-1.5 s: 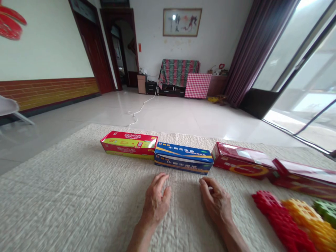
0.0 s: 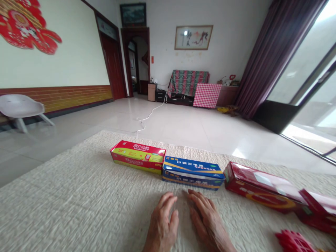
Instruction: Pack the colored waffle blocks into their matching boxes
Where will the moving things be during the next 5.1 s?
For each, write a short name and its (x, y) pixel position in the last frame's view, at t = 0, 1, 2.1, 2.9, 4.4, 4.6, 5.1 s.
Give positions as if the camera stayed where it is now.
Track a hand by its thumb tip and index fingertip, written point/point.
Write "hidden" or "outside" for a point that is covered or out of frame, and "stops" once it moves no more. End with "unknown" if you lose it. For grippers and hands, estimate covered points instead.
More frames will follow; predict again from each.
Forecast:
row of red waffle blocks: (297, 244) (297, 244) (297, 244) (297, 244) outside outside outside
left hand: (172, 210)/(177, 198) (165, 207)/(171, 194) (167, 205)/(173, 195) (170, 206)/(175, 197) outside outside outside
right hand: (193, 209)/(186, 196) (178, 195)/(172, 189) (177, 197)/(173, 194) (187, 212)/(181, 207) outside outside outside

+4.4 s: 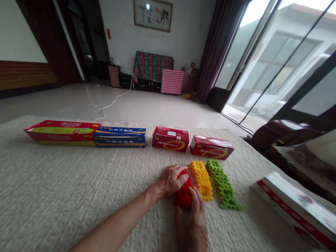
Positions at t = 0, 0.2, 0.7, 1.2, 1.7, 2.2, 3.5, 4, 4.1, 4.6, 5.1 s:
dark red cardboard box: (171, 139) (171, 139) (171, 139) (171, 139) (173, 140) (172, 139) (128, 212) (128, 210) (128, 208) (127, 210) (128, 206)
left hand: (186, 177)/(189, 171) (186, 177)/(188, 171) (185, 177)/(187, 169) (181, 179)/(181, 171) (171, 145)/(178, 128) (170, 146)/(176, 130) (80, 231)/(87, 200) (83, 229)/(91, 200) (83, 229)/(91, 200) (80, 231)/(92, 201) (84, 223)/(93, 195)
right hand: (181, 206)/(191, 189) (181, 205)/(190, 186) (178, 199)/(189, 181) (177, 198)/(189, 180) (179, 199)/(191, 182) (179, 200)/(190, 182) (158, 244)/(165, 216) (158, 241)/(165, 207) (158, 237)/(166, 203) (157, 235)/(165, 200) (156, 233)/(165, 198)

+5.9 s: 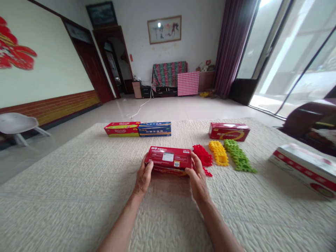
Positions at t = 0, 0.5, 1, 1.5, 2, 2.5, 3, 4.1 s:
dark red cardboard box: (169, 160) (167, 167) (163, 179) (163, 179) (163, 179) (164, 179) (162, 177) (166, 172)
left hand: (150, 160)/(149, 152) (150, 163)/(150, 153) (145, 177)/(146, 164) (145, 177)/(144, 162) (145, 178)/(144, 164) (145, 178)/(145, 164) (145, 175)/(146, 161) (146, 171)/(146, 158)
right hand: (187, 168)/(190, 152) (186, 170)/(189, 152) (183, 184)/(181, 162) (181, 183)/(175, 173) (179, 183)/(174, 173) (180, 182)/(174, 171) (178, 179)/(174, 173) (180, 151)/(185, 145)

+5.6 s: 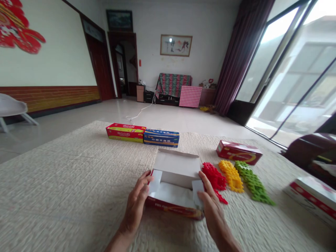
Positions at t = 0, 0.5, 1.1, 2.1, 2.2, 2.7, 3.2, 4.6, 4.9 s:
dark red cardboard box: (175, 190) (171, 188) (174, 178) (176, 172) stops
red waffle block: hidden hidden hidden hidden hidden hidden hidden (194, 174) (208, 178)
left hand: (147, 185)/(153, 178) (156, 172)/(156, 162) (160, 163)/(160, 155) (162, 157)/(163, 151) (162, 157)/(163, 151) (161, 159)/(162, 153) (163, 158)/(163, 153) (158, 160)/(171, 158) (155, 157)/(164, 155)
right hand: (201, 190)/(200, 172) (200, 191)/(197, 174) (202, 185)/(201, 172) (197, 180)/(200, 169) (197, 180)/(201, 169) (197, 180)/(200, 168) (225, 177)/(223, 171) (193, 165)/(193, 171) (204, 169)/(203, 173)

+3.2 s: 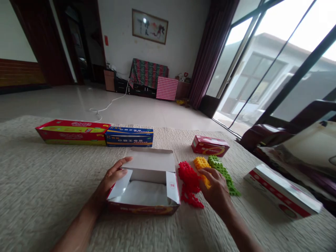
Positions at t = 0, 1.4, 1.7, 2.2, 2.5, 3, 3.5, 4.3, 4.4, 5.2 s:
dark red cardboard box: (146, 187) (146, 190) (145, 191) (142, 183) (139, 184) (141, 180) (142, 182) (148, 183) stops
red waffle block: hidden (168, 187) (184, 189) (173, 178) (156, 182) (133, 188) (135, 190) stops
left hand: (128, 169)/(131, 159) (120, 175)/(139, 169) (115, 171)/(129, 166) (114, 174)/(124, 168) (115, 175)/(128, 171) (113, 176)/(128, 169) (115, 178)/(128, 170) (137, 173)/(141, 165) (136, 173)/(140, 165) (131, 169)/(137, 166)
right hand: (201, 177)/(199, 171) (167, 179)/(167, 184) (180, 180)/(179, 184) (170, 172)/(168, 175) (155, 173)/(153, 175) (137, 178)/(134, 180) (157, 204)/(151, 197) (160, 206)/(155, 204) (160, 206)/(154, 200) (188, 197)/(184, 186)

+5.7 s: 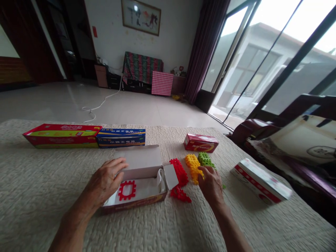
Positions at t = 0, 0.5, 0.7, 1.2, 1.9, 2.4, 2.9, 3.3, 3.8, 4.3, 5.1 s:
dark red cardboard box: (138, 182) (137, 182) (136, 182) (137, 182) (137, 183) (136, 182) (134, 182) (135, 181) (138, 181) (137, 181) (131, 178)
red waffle block: hidden hidden hidden hidden hidden (186, 166) (148, 183) (149, 185) (149, 185) (149, 185) hidden
red waffle block: hidden hidden hidden hidden hidden hidden hidden hidden hidden (186, 171) (128, 183)
left hand: (121, 171)/(128, 167) (120, 170)/(128, 166) (120, 170)/(128, 166) (121, 171)/(128, 165) (121, 170)/(128, 166) (119, 170)/(129, 165) (118, 170)/(129, 164) (118, 169)/(129, 165) (119, 170)/(128, 165) (119, 169)/(128, 165) (113, 169)/(126, 162)
right hand: (201, 173)/(197, 168) (202, 172)/(200, 170) (200, 173)/(198, 171) (180, 197)/(176, 194) (184, 171)/(180, 168) (186, 162)/(185, 159) (150, 173)/(150, 180) (166, 167)/(166, 168) (176, 177)/(177, 170) (182, 170)/(186, 163) (124, 183)/(130, 178)

